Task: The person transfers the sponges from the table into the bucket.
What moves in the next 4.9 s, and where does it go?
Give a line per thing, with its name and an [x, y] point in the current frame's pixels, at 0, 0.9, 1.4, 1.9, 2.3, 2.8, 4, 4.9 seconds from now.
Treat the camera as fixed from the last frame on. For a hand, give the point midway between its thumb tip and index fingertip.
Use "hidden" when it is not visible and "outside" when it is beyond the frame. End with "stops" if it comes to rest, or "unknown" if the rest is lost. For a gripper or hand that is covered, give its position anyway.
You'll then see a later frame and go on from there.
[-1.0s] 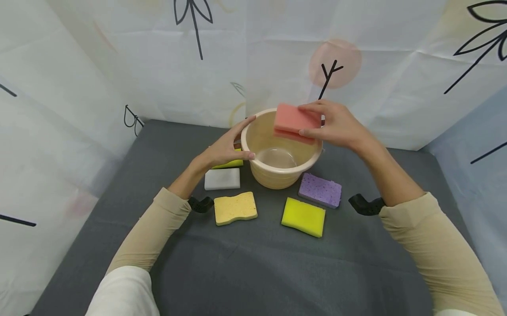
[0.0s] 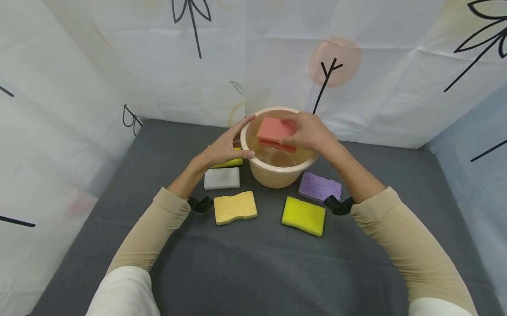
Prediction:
coral red sponge: [277, 134] [277, 157] stops
right hand: [280, 131] [280, 134] [284, 126] [303, 117] [318, 124] [333, 138] [330, 179] [322, 189]

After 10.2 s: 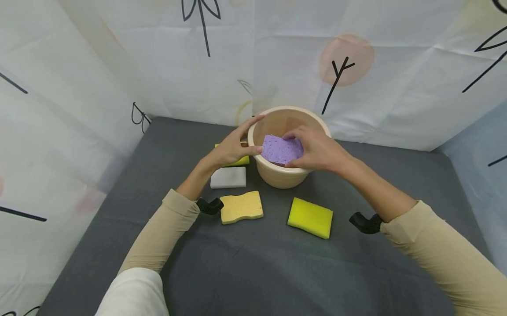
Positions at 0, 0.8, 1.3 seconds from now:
purple sponge: [283, 150] [281, 160] [281, 160]

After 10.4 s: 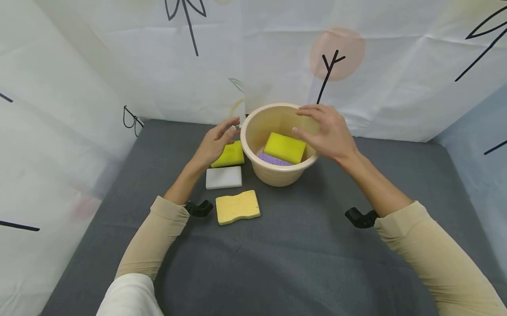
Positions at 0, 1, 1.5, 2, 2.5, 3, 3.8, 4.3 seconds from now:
bright yellow scouring sponge: [228, 154] [228, 154] [227, 154] [226, 153] [224, 148] [219, 139] [217, 122] [223, 118]
left hand: [236, 124] [224, 146] [224, 152] [225, 153] [221, 148] [214, 139] [210, 123] [218, 118]
right hand: [295, 121] [314, 126] [317, 132] [317, 131] [317, 131] stops

